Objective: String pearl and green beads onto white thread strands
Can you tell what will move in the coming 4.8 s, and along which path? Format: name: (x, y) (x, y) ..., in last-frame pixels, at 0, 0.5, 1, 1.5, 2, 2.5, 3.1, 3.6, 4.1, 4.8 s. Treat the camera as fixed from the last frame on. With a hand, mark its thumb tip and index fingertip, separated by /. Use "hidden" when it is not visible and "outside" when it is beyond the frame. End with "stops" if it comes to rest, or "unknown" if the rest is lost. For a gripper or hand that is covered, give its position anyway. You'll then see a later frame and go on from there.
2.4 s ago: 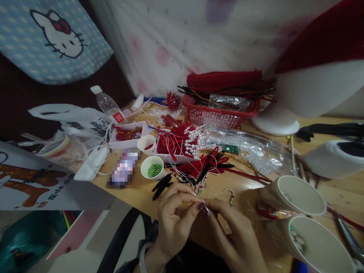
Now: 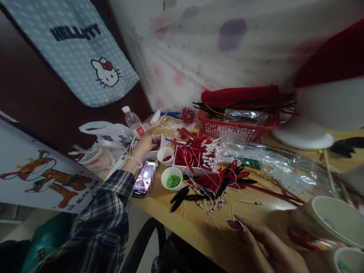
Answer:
beaded white thread strand: hidden (246, 203) (247, 201) (248, 201) (246, 201) (246, 201) (246, 202) (246, 203) (238, 220) (236, 225)

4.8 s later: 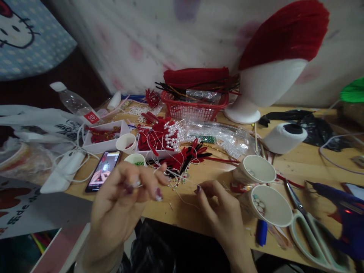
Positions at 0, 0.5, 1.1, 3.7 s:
beaded white thread strand: (195, 191) (200, 182) (200, 169) (199, 170)
loose white thread: (185, 202) (185, 202) (185, 202) (181, 195)
left hand: (139, 180)/(137, 189) (214, 141)/(212, 147) (214, 140)/(212, 140) unknown
right hand: (200, 188)/(198, 193) (206, 185)/(205, 179) (210, 189)/(206, 185) (188, 197)/(185, 203)

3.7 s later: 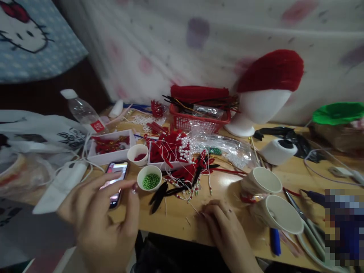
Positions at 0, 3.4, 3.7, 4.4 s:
loose white thread: (195, 209) hidden (213, 222) (228, 228)

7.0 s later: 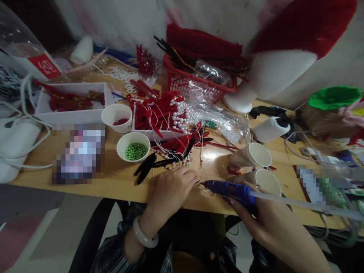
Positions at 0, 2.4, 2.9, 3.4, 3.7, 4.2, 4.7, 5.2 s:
loose white thread: (204, 190) (197, 188) (197, 189) (201, 189) (203, 186) (209, 188) (213, 189) (227, 197)
blue hot glue gun: (236, 193) (353, 194) (325, 181) (322, 179) stops
left hand: (194, 179)/(195, 179) (188, 177)/(189, 180) (188, 177)/(188, 180) (194, 173)/(193, 179) (203, 171)/(202, 179) (196, 184)/(198, 192) (205, 187)/(201, 193) (225, 189)/(202, 194)
right hand: (233, 196)/(231, 199) (324, 184)/(314, 187) (297, 176)/(294, 178) (226, 224)/(216, 230) (221, 183)/(200, 180) (242, 180)/(221, 177) (238, 184)/(229, 189) (273, 201)/(257, 210)

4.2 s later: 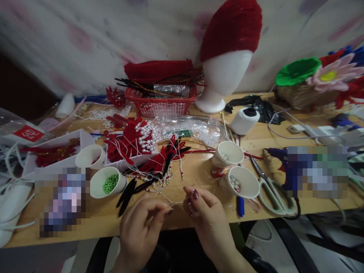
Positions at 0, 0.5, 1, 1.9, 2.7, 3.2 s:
loose white thread: (177, 203) (177, 205) (184, 212) (187, 191) (181, 195) (175, 195)
left hand: (162, 203)/(165, 211) (169, 204)/(169, 211) (177, 205)/(172, 212) (185, 199)/(189, 207) (179, 185)/(180, 191) (172, 187)/(176, 193)
right hand: (192, 191)/(183, 191) (188, 197)/(185, 203) (200, 211)/(199, 221) (187, 192)/(183, 193) (182, 194)/(177, 193) (181, 198)/(176, 203)

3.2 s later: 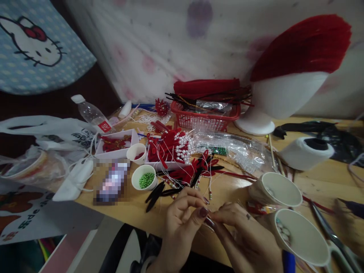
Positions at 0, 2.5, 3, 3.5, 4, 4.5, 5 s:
loose white thread: (207, 215) (197, 219) (197, 217) (196, 218) (207, 231) (204, 227) (197, 226)
right hand: (211, 220)/(208, 224) (212, 208)/(206, 208) (211, 209)/(205, 209) (210, 208)/(204, 208) (234, 222)/(229, 225) (229, 220)/(226, 221) (213, 226)/(206, 227)

